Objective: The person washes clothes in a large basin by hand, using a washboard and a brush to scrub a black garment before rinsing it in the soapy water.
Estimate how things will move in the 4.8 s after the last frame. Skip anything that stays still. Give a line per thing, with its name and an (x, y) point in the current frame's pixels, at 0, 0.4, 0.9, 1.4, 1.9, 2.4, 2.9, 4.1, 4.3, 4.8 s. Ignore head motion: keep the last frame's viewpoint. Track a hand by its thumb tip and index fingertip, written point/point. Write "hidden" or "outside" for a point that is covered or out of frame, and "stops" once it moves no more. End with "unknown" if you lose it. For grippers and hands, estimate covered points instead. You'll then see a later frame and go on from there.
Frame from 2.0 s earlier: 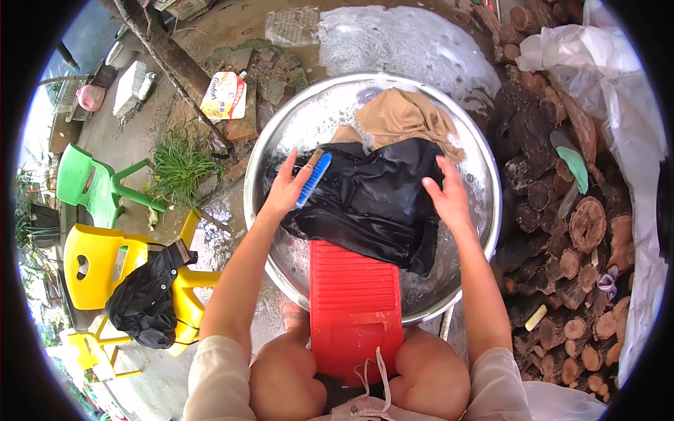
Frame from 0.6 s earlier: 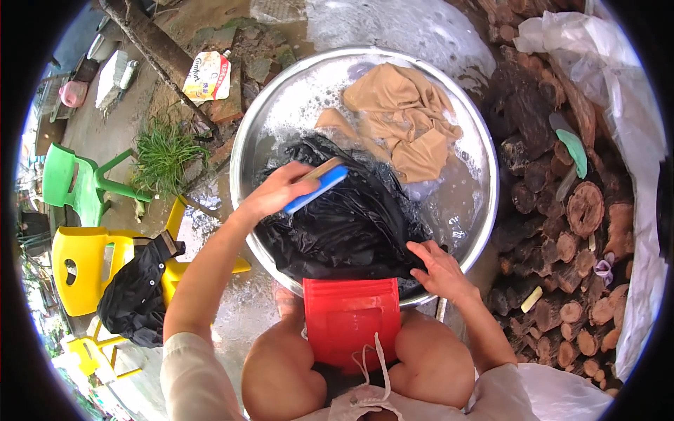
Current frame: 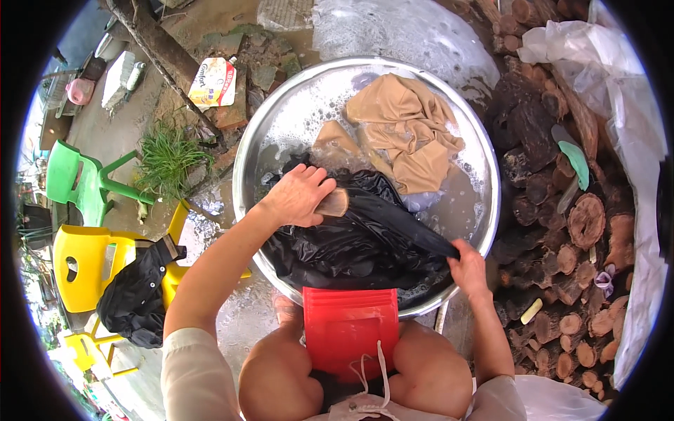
wooden scrub brush with blue bristles: (324, 201) (275, 87) (386, 257) (372, 235) (410, 238) (442, 219) (460, 225) (436, 194) (418, 210) (396, 226)
wet black garment: (353, 229) (353, 183) (344, 204) (350, 208) (348, 207) (337, 216) (345, 224) (356, 228) (347, 228) (348, 225)
left hand: (317, 214)/(325, 189) (279, 106)/(264, 83) (388, 271)/(400, 243) (373, 245)/(374, 231) (351, 211)/(353, 193) (270, 157)/(266, 164) (287, 250)/(276, 254) (271, 246)/(269, 252) (257, 244)/(254, 251) (262, 243)/(258, 249)
right hand: (450, 258)/(453, 245) (465, 186)/(473, 171) (388, 295)/(385, 287) (414, 293)/(411, 289) (405, 221)/(417, 205) (431, 217)/(443, 207) (454, 215)/(463, 204) (431, 203)/(436, 182) (411, 219)/(427, 199) (397, 239)/(407, 215)

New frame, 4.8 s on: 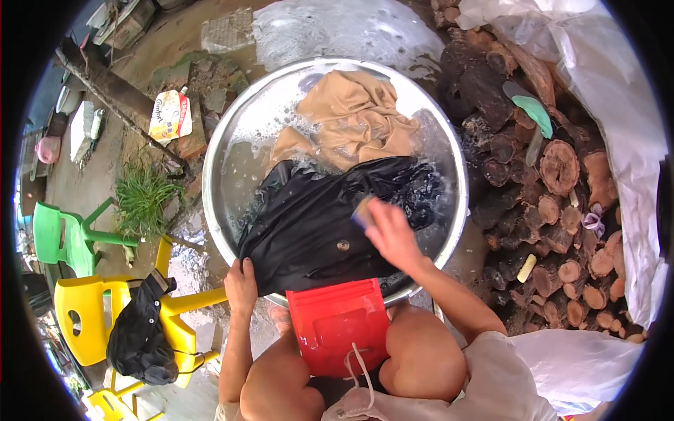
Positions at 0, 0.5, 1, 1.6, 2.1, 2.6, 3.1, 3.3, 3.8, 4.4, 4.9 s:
wooden scrub brush with blue bristles: (370, 215) (279, 250) (283, 253) (358, 214) (298, 280) (361, 222) (363, 209) (403, 240) (406, 182) (390, 202) (404, 146)
wet black garment: (324, 224) (329, 214) (335, 216) (331, 222) (338, 222) (330, 227) (325, 226) (327, 234) (326, 244) (323, 246) (308, 222)
left hand: (246, 258)/(244, 266) (267, 266)/(262, 275) (253, 266)/(259, 276) (246, 266)/(250, 276) (237, 259)/(248, 270) (235, 263)/(241, 273) (281, 193)/(269, 179) (298, 213)/(297, 212) (301, 298)/(301, 299) (281, 271)/(276, 257) (217, 208)/(215, 202)
right hand: (374, 227)/(378, 202) (284, 263)/(276, 246) (288, 259)/(283, 242) (370, 225)/(368, 208) (308, 293)/(294, 280) (364, 237)/(360, 214) (360, 217)/(374, 192) (400, 247)/(400, 219) (404, 187)/(406, 170) (391, 190)/(382, 190) (413, 133)/(401, 134)

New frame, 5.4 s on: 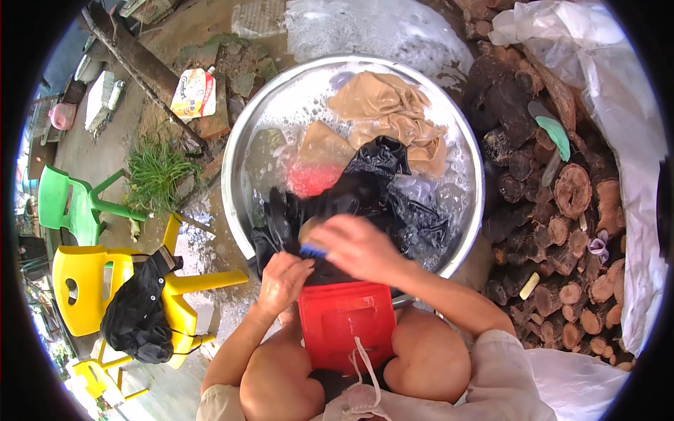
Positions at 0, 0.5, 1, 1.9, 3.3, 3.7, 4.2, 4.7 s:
wooden scrub brush with blue bristles: (318, 240) (305, 243) (303, 251) (289, 225) (380, 173) (371, 171) (362, 194) (399, 187)
wet black garment: (353, 210) (347, 210) (345, 212) (351, 216) (332, 222) (345, 224) (340, 232) (335, 213)
left hand: (308, 270)/(310, 262) (311, 276)/(307, 272) (308, 277)/(304, 274) (307, 276)/(308, 270) (277, 183)/(278, 189) (341, 209)/(330, 209) (318, 256)/(312, 258) (291, 191)/(282, 169)
right hand: (333, 254)/(322, 235) (318, 248)/(307, 243) (317, 251)/(308, 246) (305, 232)/(285, 218) (387, 182)/(382, 160) (374, 182)/(379, 158) (374, 204)/(364, 182) (404, 199)/(407, 175)

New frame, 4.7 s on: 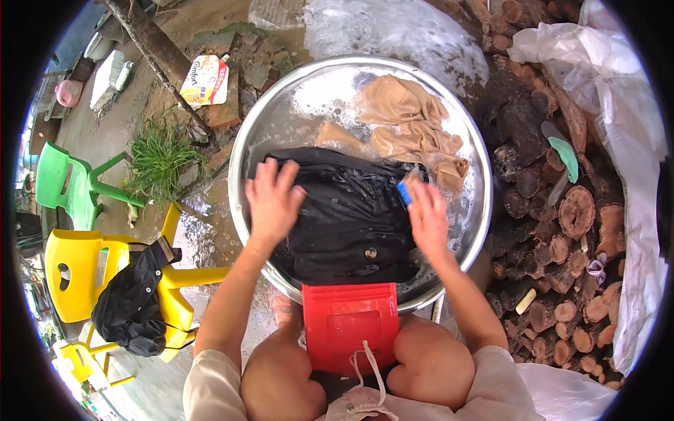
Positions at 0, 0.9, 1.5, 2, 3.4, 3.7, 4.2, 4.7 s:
wooden scrub brush with blue bristles: (409, 194) (414, 193) (419, 197) (422, 203) (530, 264) (586, 270) (593, 247) (593, 247)
wet black garment: (342, 216) (350, 219) (351, 219) (349, 211) (368, 218) (368, 218) (368, 218) (359, 223)
left hand: (300, 189)/(292, 166) (283, 202)/(281, 206) (285, 213)/(280, 205) (315, 198)/(297, 179) (329, 239)/(331, 204) unknown
right hand: (413, 206)/(418, 183) (417, 202)/(417, 182) (416, 207)/(428, 187) (417, 210)/(419, 196) (530, 267)/(520, 251) (583, 277)/(576, 265) (582, 250)/(582, 253) (487, 247)/(488, 237)

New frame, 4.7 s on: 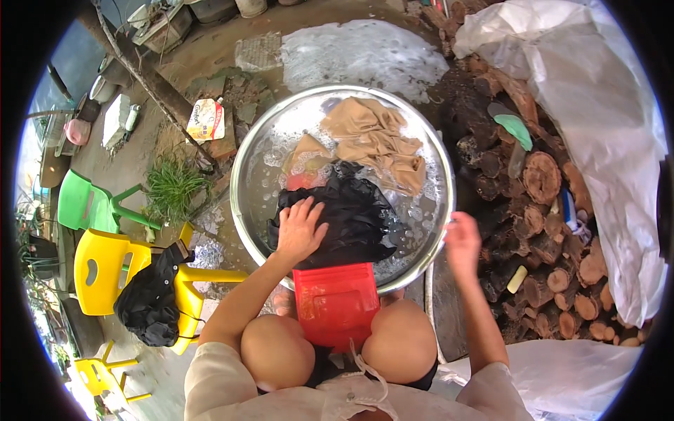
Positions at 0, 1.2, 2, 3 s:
wet black garment: (339, 221) (324, 225) (321, 216) (335, 215)
left hand: (326, 226)/(322, 203) (331, 185)/(326, 190) (293, 156)/(278, 155) (326, 235)/(320, 236)
right hand: (451, 225)/(452, 216) (356, 192)/(349, 195) (362, 179)/(371, 173) (394, 196)/(397, 187)

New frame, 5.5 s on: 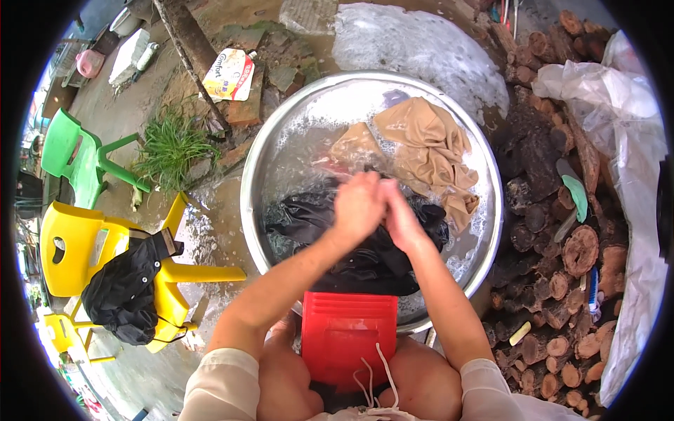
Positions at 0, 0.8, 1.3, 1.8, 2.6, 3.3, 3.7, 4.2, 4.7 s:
wet black garment: (358, 242) (351, 230) (355, 241) (349, 226) (366, 240) (366, 260) (361, 262) (364, 268) (363, 294)
left hand: (383, 188)/(375, 188) (306, 169)/(303, 170) (372, 177)/(362, 185) (304, 155)/(298, 160) (340, 168)/(354, 188) (349, 280)/(348, 274) (323, 304)/(321, 299) (343, 334)/(334, 314) (309, 327)/(334, 322)
right hand: (390, 183)/(373, 181) (363, 216)/(365, 195) (377, 183)/(358, 180) (434, 177)/(429, 175) (393, 207)/(402, 176) (390, 275)/(396, 260) (343, 304)/(352, 294) (364, 308)/(365, 288) (381, 323)/(367, 304)

